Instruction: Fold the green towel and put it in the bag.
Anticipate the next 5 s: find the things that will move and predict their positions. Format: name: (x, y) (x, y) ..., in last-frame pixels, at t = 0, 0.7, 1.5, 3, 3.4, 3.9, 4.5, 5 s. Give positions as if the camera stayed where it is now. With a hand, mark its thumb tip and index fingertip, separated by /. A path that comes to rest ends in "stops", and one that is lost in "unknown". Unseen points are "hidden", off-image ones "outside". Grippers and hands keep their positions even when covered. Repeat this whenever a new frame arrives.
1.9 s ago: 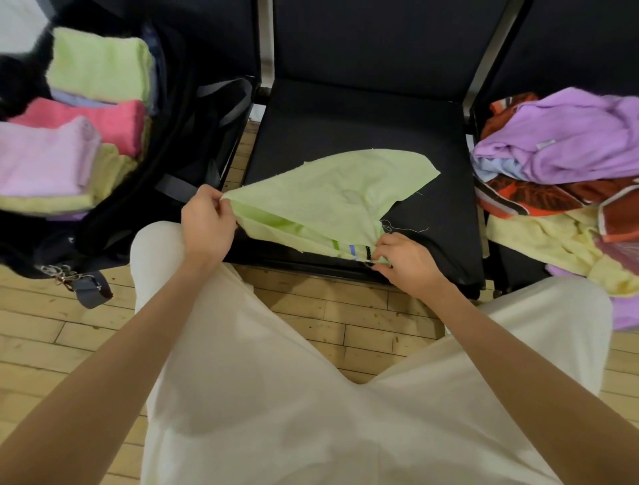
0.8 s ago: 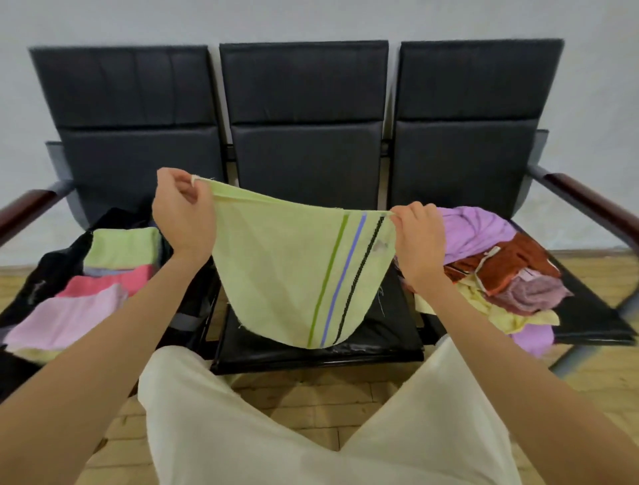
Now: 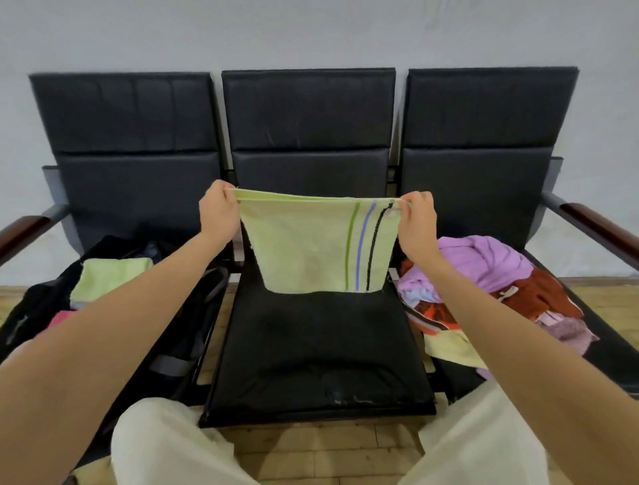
light green striped towel: (318, 243) (314, 341) (313, 345) (294, 361) (288, 362) (294, 355) (297, 349) (319, 362)
left hand: (222, 189)/(232, 193) (233, 370)/(234, 378) (358, 389)/(360, 380) (273, 403)/(260, 404) (242, 402)/(237, 397) (260, 408)/(264, 388) (287, 425)/(277, 386) (291, 356)/(285, 356)
right hand: (406, 202)/(399, 207) (373, 374)/(371, 372) (368, 367)/(370, 359) (292, 299)/(298, 301) (281, 310)/(284, 312) (326, 419)/(310, 404) (318, 383)/(316, 384) (347, 353)/(354, 363)

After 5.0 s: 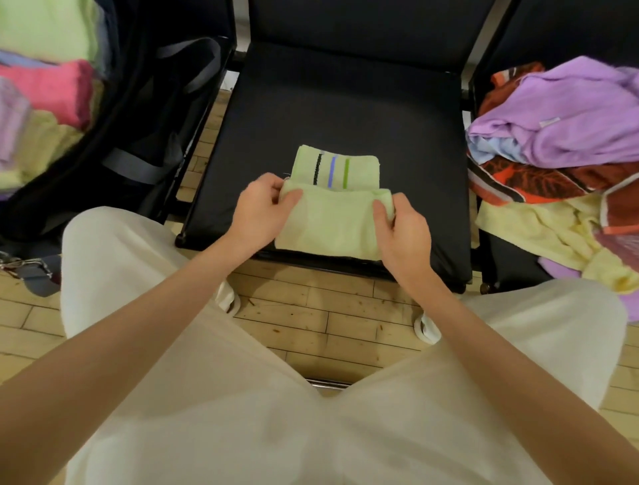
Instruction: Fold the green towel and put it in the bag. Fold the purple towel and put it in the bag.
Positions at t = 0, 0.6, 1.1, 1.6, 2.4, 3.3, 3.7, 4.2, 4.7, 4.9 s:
light green striped towel: (334, 205) (335, 200) (335, 194) (340, 180) (311, 178) outside (35, 69) outside stops
left hand: (297, 188)/(289, 187) (303, 200)/(296, 182) (296, 233)/(311, 213) (304, 146)/(300, 139) (287, 164)/(270, 169) outside outside (221, 85)/(204, 65) (455, 168)/(462, 135) (519, 163)/(532, 133)
right hand: (378, 202)/(383, 217) (367, 209)/(375, 192) (366, 241)/(356, 213) (381, 160)/(385, 161) (339, 171)/(351, 170) (21, 42)/outside (59, 69)/(54, 65) (326, 110)/(343, 88) (599, 201)/(622, 168) (608, 176)/(637, 134)

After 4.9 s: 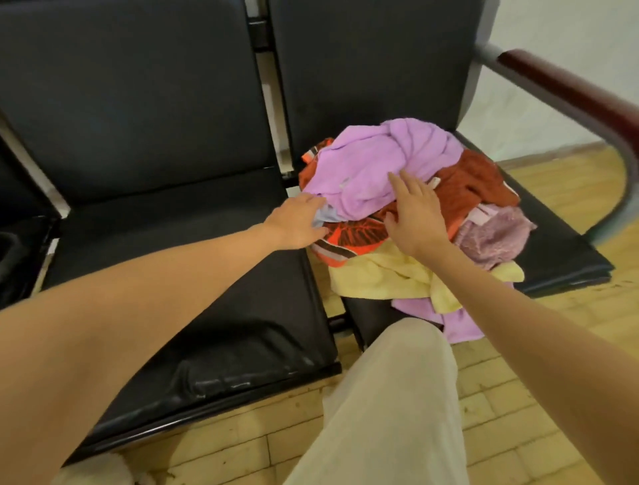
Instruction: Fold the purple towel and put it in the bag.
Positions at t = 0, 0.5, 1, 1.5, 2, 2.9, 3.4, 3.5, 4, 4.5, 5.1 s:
purple towel: (379, 165) (381, 167) (350, 165) (248, 278) (231, 294) (228, 295) (218, 300) (217, 302) (200, 292) (161, 293) (168, 328)
left hand: (326, 229)/(328, 200) (353, 210)/(353, 207) (242, 174)/(251, 180) (35, 298)/(44, 302) (85, 353)/(94, 332) (122, 339)/(131, 341) (140, 367)/(142, 368) (131, 364)/(137, 369) outside outside outside/(8, 322)
right hand: (394, 213)/(394, 175) (401, 210)/(401, 182) (329, 191)/(333, 177) (231, 316)/(233, 294) (208, 351)/(213, 349) (206, 332)/(206, 326) (213, 347)/(196, 332) (221, 341)/(200, 328) (226, 307)/(230, 307) (238, 308)/(237, 303) (170, 308)/(177, 298)

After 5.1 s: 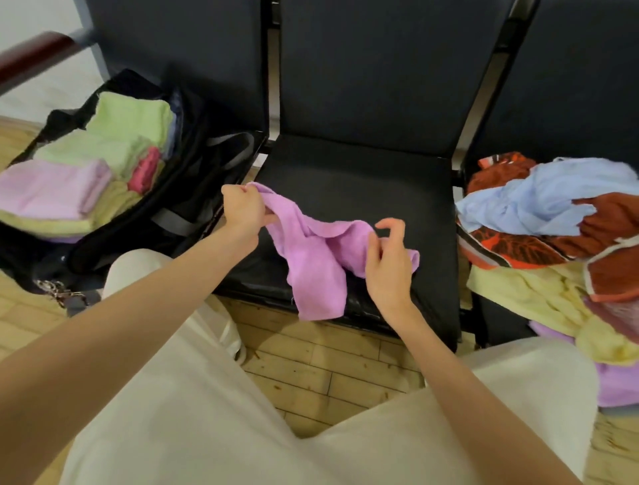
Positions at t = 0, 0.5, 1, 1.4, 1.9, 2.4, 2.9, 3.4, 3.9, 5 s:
purple towel: (324, 250) (323, 254) (315, 257) (314, 264) (313, 216) (291, 153) (334, 139) (366, 116) (334, 221) (330, 216)
left hand: (249, 193)/(258, 195) (233, 221)/(234, 221) (228, 245)/(226, 240) (227, 265)/(225, 272) (192, 148)/(190, 153) outside outside/(228, 6) (251, 81)/(264, 84) (230, 248)/(233, 250) (384, 251)/(369, 251)
right hand: (373, 232)/(377, 228) (296, 325)/(313, 304) (325, 314)/(334, 304) (362, 289)/(366, 295) (429, 206)/(434, 202) (468, 140)/(465, 112) (498, 70)/(491, 68) (492, 138)/(482, 133) (413, 293)/(401, 287) (428, 253)/(417, 259)

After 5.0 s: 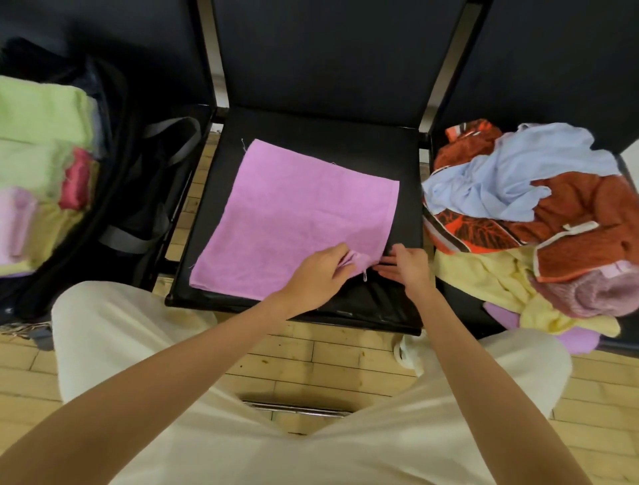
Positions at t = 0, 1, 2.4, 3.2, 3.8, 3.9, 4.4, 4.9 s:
purple towel: (295, 222) (271, 229) (272, 243) (285, 249) (290, 246) (290, 248) (287, 260) (289, 246)
left hand: (351, 262)/(337, 266) (258, 279)/(242, 276) (250, 307)/(243, 287) (260, 244)/(257, 237) (269, 283)/(275, 266) (263, 293)/(272, 265) (265, 266)/(258, 273) (264, 233)/(249, 226)
right hand: (394, 248)/(385, 253) (330, 176)/(330, 173) (311, 284)/(307, 289) (341, 250)/(339, 256) (323, 286)/(325, 263) (326, 292)/(328, 260) (342, 271)/(350, 280) (330, 245)/(336, 242)

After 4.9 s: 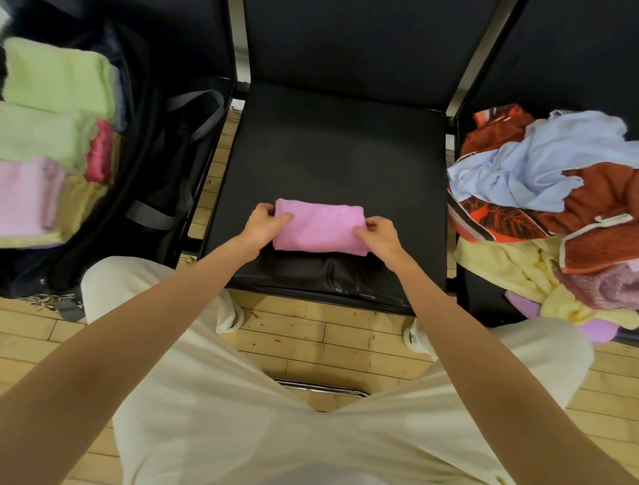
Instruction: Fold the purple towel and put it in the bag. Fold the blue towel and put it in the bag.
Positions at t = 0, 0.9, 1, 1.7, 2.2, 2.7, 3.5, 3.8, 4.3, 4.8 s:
purple towel: (319, 228) (301, 262) (273, 255) (26, 109) (56, 130) (31, 127) stops
light blue towel: (539, 160) (539, 160) (539, 160) (539, 160) (539, 160) (539, 160) (539, 160) (570, 160) (551, 159) (392, 227)
left hand: (290, 214)/(273, 206) (267, 267)/(253, 269) (236, 259)/(224, 258) outside outside (211, 165)/(207, 121) (485, 196)/(492, 177) (499, 198)/(492, 176) (454, 155)/(451, 153) (277, 185)/(274, 185)
right hand: (355, 229)/(359, 226) (326, 265)/(337, 262) (298, 255)/(307, 253) (56, 132)/(33, 113) (86, 158)/(84, 140) (292, 164)/(304, 123) (561, 210)/(564, 177) (561, 208)/(555, 197) (566, 182)/(576, 181) (389, 245)/(401, 248)

